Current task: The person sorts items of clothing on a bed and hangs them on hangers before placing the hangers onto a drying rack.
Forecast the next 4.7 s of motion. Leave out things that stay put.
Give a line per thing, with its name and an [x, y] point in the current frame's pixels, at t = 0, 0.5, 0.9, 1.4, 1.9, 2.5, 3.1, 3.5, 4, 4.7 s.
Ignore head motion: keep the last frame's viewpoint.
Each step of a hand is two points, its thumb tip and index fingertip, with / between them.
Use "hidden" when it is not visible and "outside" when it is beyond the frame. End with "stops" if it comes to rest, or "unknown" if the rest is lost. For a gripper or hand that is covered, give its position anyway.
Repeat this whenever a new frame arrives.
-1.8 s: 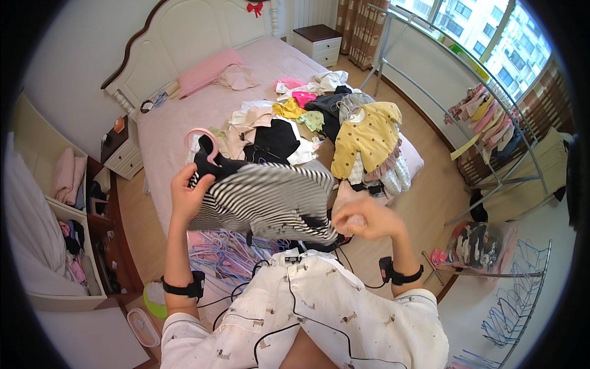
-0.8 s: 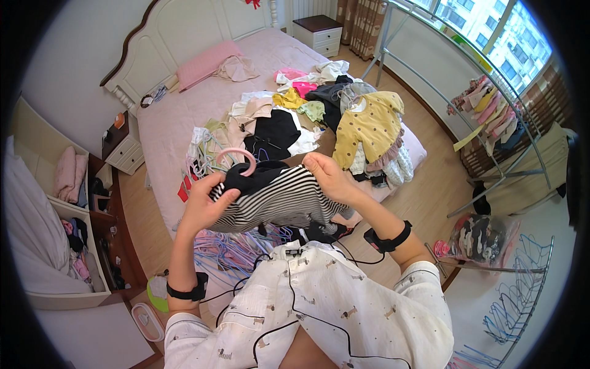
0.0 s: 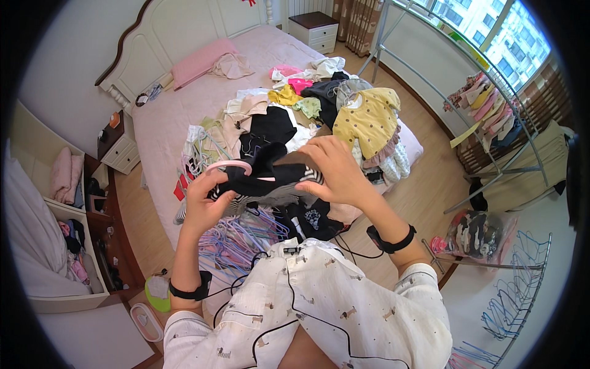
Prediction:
black and white striped top on pink hanger: [265, 183] [261, 205] [270, 178] [281, 173] [267, 181] [272, 119] [277, 169] [273, 188] [285, 189] [347, 169]
left hand: [232, 193]/[229, 179] [238, 185]/[234, 172] [235, 175]/[230, 168] [220, 166]/[218, 169] [183, 143]/[184, 151] [148, 141]/[162, 135] [247, 165]/[240, 171] [247, 193]/[250, 178] [230, 197]/[232, 184] [333, 178]/[334, 171]
right hand: [300, 181]/[307, 157] [280, 181]/[272, 168] [313, 152]/[304, 140] [323, 140]/[322, 125] [310, 151]/[304, 138] [357, 83]/[355, 74] [303, 151]/[291, 139] [307, 171]/[305, 137] [337, 173]/[334, 161] [357, 165]/[357, 160]

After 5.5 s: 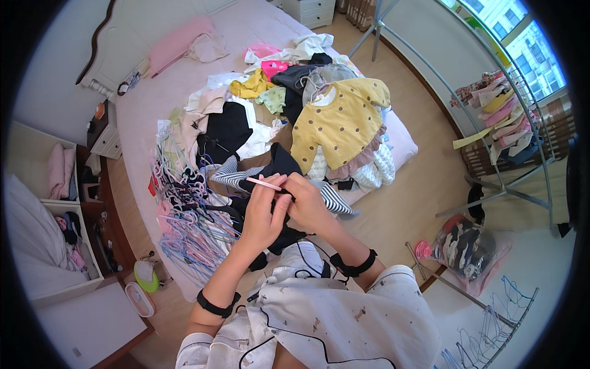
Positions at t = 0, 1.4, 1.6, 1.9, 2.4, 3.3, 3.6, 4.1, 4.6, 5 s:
black and white striped top on pink hanger: [277, 177] [354, 122] [352, 121] [355, 114] [359, 117] [440, 168] [480, 182] [502, 161] [497, 122] [478, 99]
yellow polka-dot top on hanger: [341, 122] [343, 120] [345, 112] [362, 105] [362, 107] [454, 186] [486, 198] [506, 179] [502, 136] [489, 122]
white patterned garment on hanger: [373, 171] [373, 171] [373, 171] [373, 171] [328, 133] [434, 195] [462, 207] [498, 192] [500, 137] [493, 120]
coral pink garment on hanger: hidden hidden hidden hidden hidden [463, 161] [505, 176] [523, 159] [514, 115] [501, 94]
left hand: [288, 197]/[285, 181] [334, 101]/[338, 112] [329, 97]/[326, 102] [333, 93]/[330, 98] [340, 104]/[344, 110] [448, 145]/[445, 148] [488, 158]/[486, 160] [508, 137]/[505, 135] [497, 100]/[495, 98] [478, 71]/[473, 65]
right hand: [281, 196]/[281, 188] [344, 94]/[339, 88] [350, 92]/[347, 89] [369, 104]/[366, 103] [337, 100]/[336, 97] [437, 175]/[434, 175] [474, 183]/[471, 182] [501, 163]/[499, 158] [496, 143]/[496, 143] [495, 106]/[492, 107]

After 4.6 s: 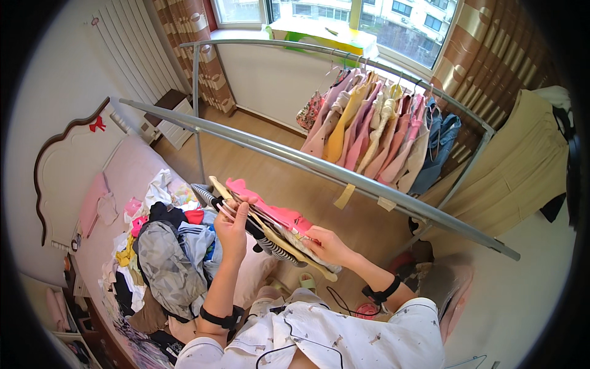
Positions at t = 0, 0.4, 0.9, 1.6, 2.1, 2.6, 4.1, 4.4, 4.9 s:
black and white striped top on pink hanger: [258, 238] [241, 214] [228, 180] [242, 130] [243, 126] [246, 110] [247, 125] [253, 124] [250, 118]
yellow polka-dot top on hanger: [286, 245] [227, 217] [214, 129] [240, 57] [241, 55] [246, 52] [254, 61] [277, 71] [279, 43]
white patterned garment on hanger: [295, 240] [266, 216] [244, 150] [249, 74] [258, 83] [287, 94] [280, 44] stops
coral pink garment on hanger: [274, 212] [282, 174] [303, 120] [323, 107] stops
left hand: [244, 204]/[245, 198] [217, 170]/[215, 161] [210, 131]/[208, 124] [235, 78]/[238, 74] [238, 58]/[246, 56] [241, 60]/[250, 61] [231, 57]/[241, 59] [231, 58]/[243, 59] [242, 56]/[251, 56]
right hand: [305, 243]/[308, 241] [294, 177]/[291, 181] [301, 89]/[300, 84] [268, 110]/[272, 101] [263, 111]/[265, 113] [306, 96]/[308, 102] [272, 101]/[272, 103] [287, 89]/[290, 90] [241, 126]/[248, 114]

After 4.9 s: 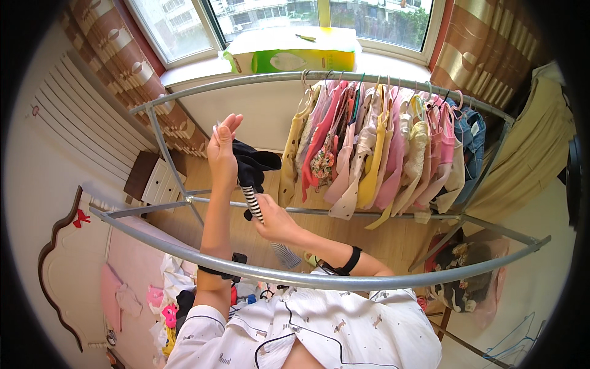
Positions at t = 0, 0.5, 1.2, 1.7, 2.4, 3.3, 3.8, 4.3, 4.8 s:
black and white striped top on pink hanger: [253, 184] [276, 150] [287, 149] stops
left hand: [223, 126]/[233, 116] [247, 142]/[244, 131] [275, 165]/[274, 146] [278, 165]/[274, 146] [273, 223]/[271, 213] [293, 333]/[287, 328] outside outside outside
right hand: [255, 214]/[256, 194] [276, 138]/[279, 132] [295, 145]/[305, 130] [308, 144]/[315, 131] [298, 208]/[306, 186] [311, 322]/[302, 309] outside outside outside

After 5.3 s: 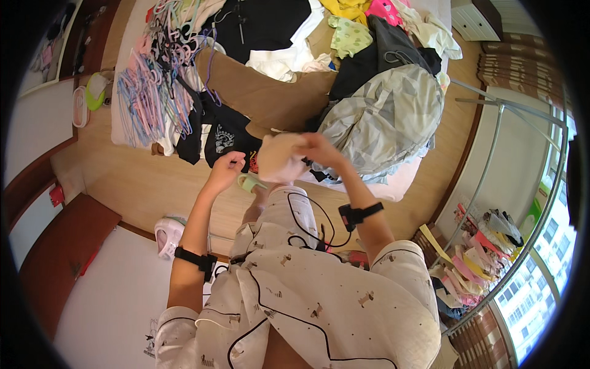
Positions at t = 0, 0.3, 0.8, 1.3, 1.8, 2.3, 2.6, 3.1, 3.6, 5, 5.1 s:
peach fleece garment: [281, 159] [358, 140] [333, 136] [387, 133] [366, 133] stops
light green dotted garment: [349, 36] [349, 36] [349, 36] [349, 36] [349, 36] [349, 36] [306, 78] [275, 104] [183, 172] [108, 173] [117, 157]
left hand: [243, 161]/[244, 154] [262, 144]/[261, 126] [329, 149]/[334, 132] [388, 171]/[395, 160] [302, 125]/[306, 120] [274, 122]/[278, 120] [269, 77]/[290, 85] [220, 117]/[236, 106] [182, 192]/[196, 175] [93, 129]/[107, 124] [103, 126]/[116, 119]
right hand: [297, 151]/[296, 147] [434, 146]/[431, 125] [366, 180]/[368, 153] [414, 154]/[420, 154] [381, 101]/[391, 88] [343, 52]/[346, 47] [295, 83]/[295, 84] [298, 129]/[285, 127] [182, 140]/[175, 118] [126, 179]/[118, 153] [110, 193]/[69, 180]

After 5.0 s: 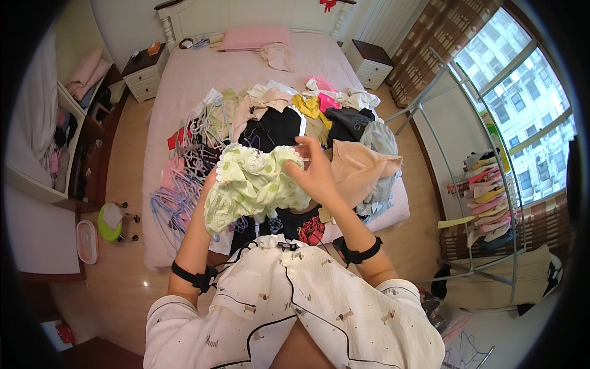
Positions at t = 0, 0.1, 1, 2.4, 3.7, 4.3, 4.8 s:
light green dotted garment: [254, 183] [247, 186] [290, 171] [261, 206] [252, 203] [250, 197] [251, 198]
purple wire hanger: [258, 160] [258, 160] [258, 160] [258, 160] [257, 163] [249, 153] [247, 149]
left hand: [229, 161]/[243, 158] [236, 162]/[247, 158] [273, 169]/[274, 164] [207, 207]/[211, 207] [216, 208]/[218, 204] [215, 201]/[217, 197] [216, 201]/[218, 198]
right hand: [289, 165]/[292, 143] [278, 173]/[272, 141] [314, 141]/[305, 132] [297, 191]/[312, 196] [271, 192]/[272, 192] [264, 175]/[261, 178] [261, 167]/[258, 171]

